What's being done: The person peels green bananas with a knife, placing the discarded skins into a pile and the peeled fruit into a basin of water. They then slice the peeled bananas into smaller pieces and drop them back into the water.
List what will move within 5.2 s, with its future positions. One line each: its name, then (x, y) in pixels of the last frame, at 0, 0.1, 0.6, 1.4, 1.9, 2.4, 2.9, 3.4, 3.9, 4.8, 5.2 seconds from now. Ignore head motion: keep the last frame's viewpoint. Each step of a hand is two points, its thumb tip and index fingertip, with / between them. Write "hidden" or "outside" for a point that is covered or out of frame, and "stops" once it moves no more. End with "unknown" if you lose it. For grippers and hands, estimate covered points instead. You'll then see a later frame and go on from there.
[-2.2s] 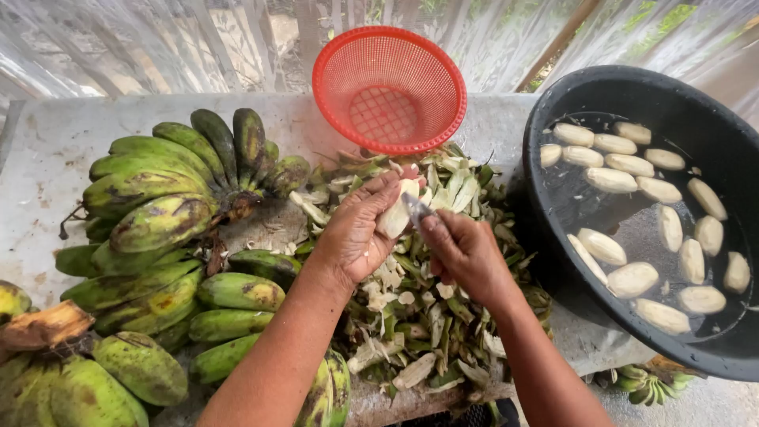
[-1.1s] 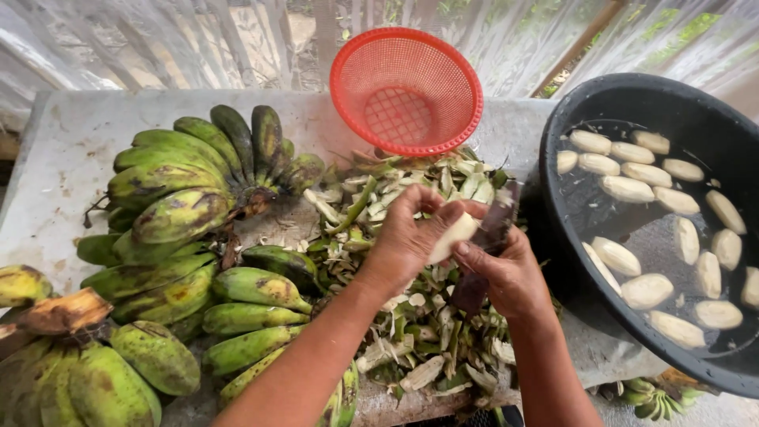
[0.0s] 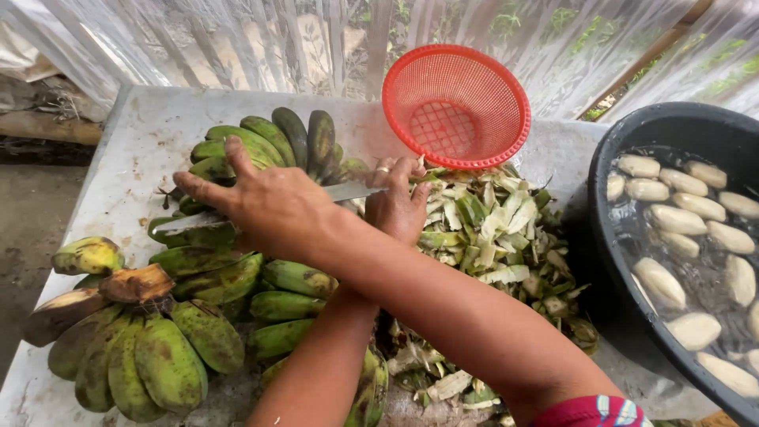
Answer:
kitchen knife: (279, 204) (279, 203) (380, 140) (347, 87) (383, 184) (374, 161) (391, 182) (385, 101) (437, 92) (562, 268) (512, 238)
bunch of green bananas: (263, 160) (264, 159) (309, 180) (314, 164) (340, 172) (336, 173) (345, 171) (336, 168) (329, 180) (369, 189) (369, 189)
single green banana: (351, 173) (352, 171) hidden hidden (397, 148) (394, 142) (406, 144) (388, 138) (410, 146) (502, 222) (488, 215)
left hand: (428, 185)/(418, 171) (430, 188)/(418, 173) (453, 202)/(450, 195) (365, 225)/(346, 202) (381, 233)/(362, 187) (375, 231)/(359, 179) (381, 236)/(355, 172) (364, 232)/(345, 180) (357, 228)/(335, 188) (520, 234)/(508, 228) (500, 241)/(500, 200)
right hand: (233, 234)/(171, 172) (225, 224)/(168, 174) (365, 152)/(339, 112) (350, 128)/(356, 117) (392, 208)/(397, 167) (377, 192)/(390, 170) (391, 207)/(396, 173) (377, 126)/(386, 120) (408, 138)/(433, 120) (501, 266)/(532, 249) (520, 261)/(530, 222)

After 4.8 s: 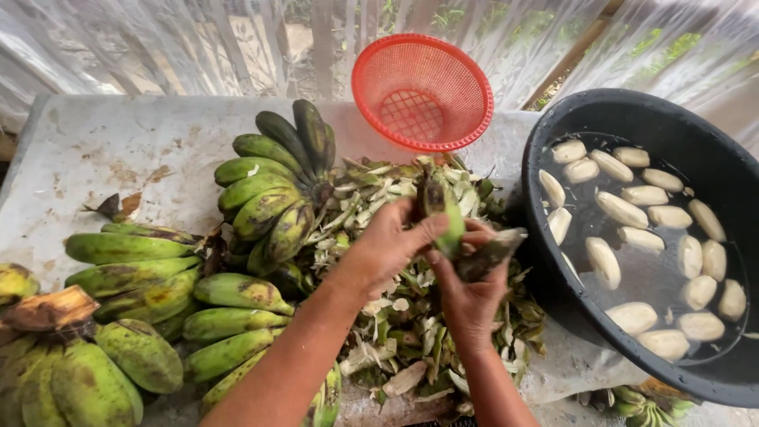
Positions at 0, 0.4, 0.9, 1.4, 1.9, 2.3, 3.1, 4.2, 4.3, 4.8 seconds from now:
kitchen knife: (492, 251) (448, 228) (445, 237) (470, 247) (481, 281) (463, 268) (444, 267) (430, 242) (414, 245) (406, 246)
single green banana: (442, 213) (431, 207) (428, 215) (430, 220) (404, 187) (399, 193) (412, 202) (400, 202) stops
left hand: (449, 222)/(442, 218) (434, 231)/(432, 191) (429, 236)/(424, 188) (446, 248)/(446, 196) (373, 178)/(397, 175) (381, 184)/(400, 183) (404, 199)/(414, 188) (381, 178)/(405, 175) (379, 178)/(406, 176) (376, 181)/(405, 185)
right hand: (436, 255)/(464, 236) (455, 249)/(465, 211) (447, 244)/(443, 229) (494, 224)/(460, 204) (479, 240)/(502, 193) (462, 247)/(519, 195) (451, 223)/(452, 214) (433, 270)/(442, 215) (415, 272)/(430, 214) (404, 268)/(418, 217)

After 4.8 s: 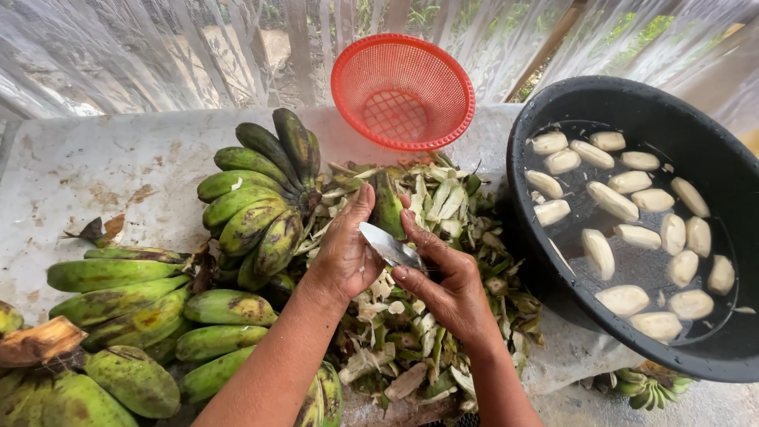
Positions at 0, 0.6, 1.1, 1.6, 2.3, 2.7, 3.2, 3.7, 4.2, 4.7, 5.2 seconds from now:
kitchen knife: (395, 249) (415, 276) (403, 239) (408, 242) (423, 250) (425, 267) (440, 260) (427, 265) (455, 254) (391, 247) (412, 271)
single green banana: (387, 204) (389, 207) (393, 206) (392, 209) (396, 209) (402, 211) (398, 213) (390, 207) (369, 195) (382, 199) (384, 203)
left hand: (359, 184)/(390, 186) (361, 188)/(387, 182) (367, 186)/(397, 172) (373, 193)/(394, 178) (387, 193)/(403, 178) (412, 213)/(400, 179) (377, 185)/(404, 174) (357, 178)/(385, 169) (347, 168)/(365, 162) (357, 174)/(383, 167) (364, 179)/(380, 164)
right hand: (394, 272)/(405, 218) (425, 257)/(414, 223) (406, 262)/(413, 199) (405, 249)/(411, 208) (423, 243)/(418, 207) (439, 236)/(419, 217) (456, 236)/(436, 225) (442, 248)/(427, 228) (462, 236)/(465, 199) (388, 272)/(405, 214) (415, 254)/(409, 216)

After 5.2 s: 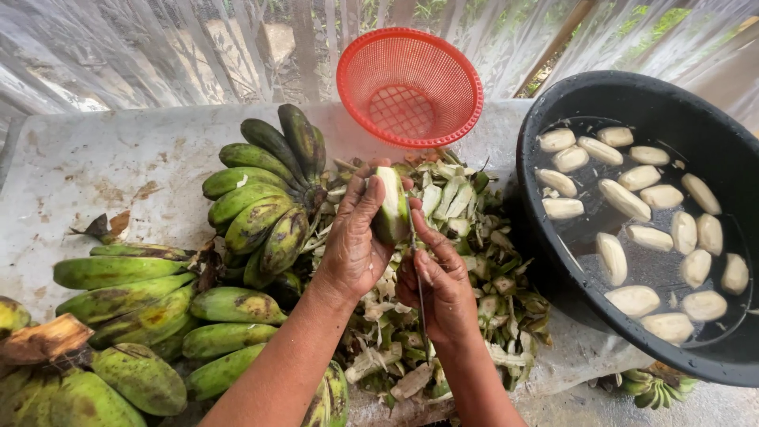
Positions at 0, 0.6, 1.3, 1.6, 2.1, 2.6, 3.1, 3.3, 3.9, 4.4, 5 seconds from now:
kitchen knife: (417, 273) (415, 256) (431, 262) (455, 244) (416, 240) (420, 253) (443, 240) (446, 246) (399, 244) (424, 261) (424, 255)
single green banana: (390, 204) (393, 204) (368, 200) (379, 204) (405, 204) (397, 200) (408, 206) (404, 207) (389, 201) (388, 202) (400, 212)
left hand: (370, 180)/(386, 164) (375, 185)/(386, 168) (333, 172)/(366, 170) (350, 174)/(377, 174) (387, 193)/(401, 173) (406, 201)/(400, 173) (421, 210)/(417, 180) (398, 192)/(413, 176) (361, 176)/(389, 171) (359, 181)/(387, 173) (388, 185)/(406, 177)
right hand: (421, 255)/(415, 217) (412, 251)/(413, 218) (446, 244)/(435, 234) (458, 227)/(460, 194) (415, 243)/(424, 202) (419, 232)/(412, 195) (452, 207)/(430, 220) (459, 211)/(429, 214) (402, 266)/(410, 221) (440, 239)/(411, 232) (424, 249)/(423, 209)

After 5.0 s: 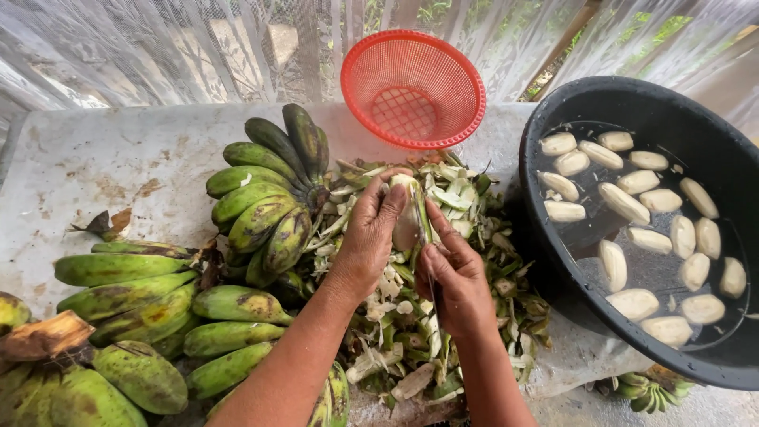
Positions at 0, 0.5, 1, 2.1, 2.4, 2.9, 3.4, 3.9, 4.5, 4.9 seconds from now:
kitchen knife: (428, 255) (427, 262) (476, 255) (402, 238) (403, 230) (401, 231) (417, 256) (396, 242) (415, 254) (480, 243)
single green banana: (406, 211) (405, 207) (378, 201) (389, 197) (390, 194) (386, 193) (385, 186) (383, 197) (391, 200) (392, 207)
left hand: (394, 184)/(412, 176) (394, 186)/(410, 175) (347, 174)/(386, 171) (360, 176)/(385, 165) (363, 174)/(384, 164) (370, 178)/(382, 169) (351, 173)/(371, 160) (347, 170)/(382, 168) (358, 179)/(387, 174) (374, 175)/(393, 172)
right hand: (428, 249)/(427, 209) (429, 249)/(421, 210) (501, 227)/(471, 201) (400, 260)/(412, 205) (404, 254)/(413, 198) (398, 237)/(405, 201) (418, 221)/(403, 191) (393, 264)/(407, 204) (415, 239)/(411, 221) (505, 209)/(484, 198)

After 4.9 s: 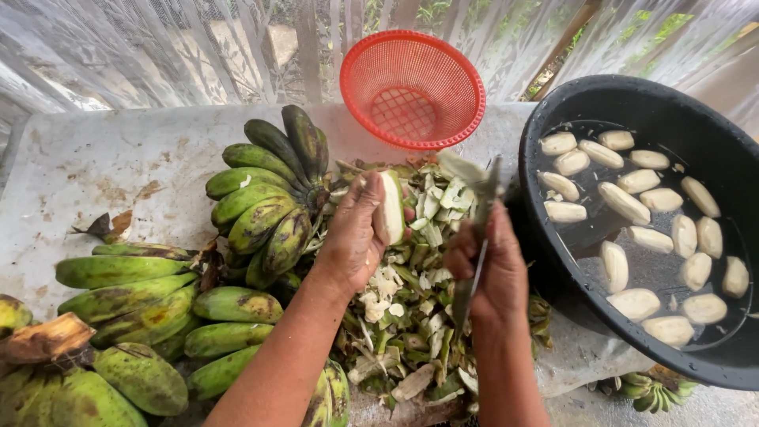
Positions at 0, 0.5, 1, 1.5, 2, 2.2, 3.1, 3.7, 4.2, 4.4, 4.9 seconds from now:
kitchen knife: (477, 243) (489, 243) (438, 239) (442, 242) (464, 251) (443, 255) (455, 254) (412, 241) (431, 259) (437, 262) (434, 256)
single green banana: (389, 208) (395, 196) (413, 208) (417, 209) (423, 210) (416, 209) (423, 209) (402, 194) stops
left hand: (370, 176)/(390, 173) (417, 209)/(403, 171) (431, 231)/(427, 187) (426, 227)/(425, 189) (439, 236)/(439, 193) (423, 222)/(423, 182) (440, 227)/(437, 184) (385, 181)/(398, 166) (394, 193)/(397, 167) (393, 190)/(395, 165) (419, 202)/(412, 168)
right hand: (502, 209)/(481, 198) (491, 225)/(498, 187) (434, 247)/(436, 190) (443, 233)/(435, 206) (478, 220)/(451, 218) (444, 250)/(437, 204) (466, 220)/(445, 229) (412, 267)/(434, 208) (427, 252)/(432, 212) (440, 247)/(433, 208) (436, 233)/(430, 206)

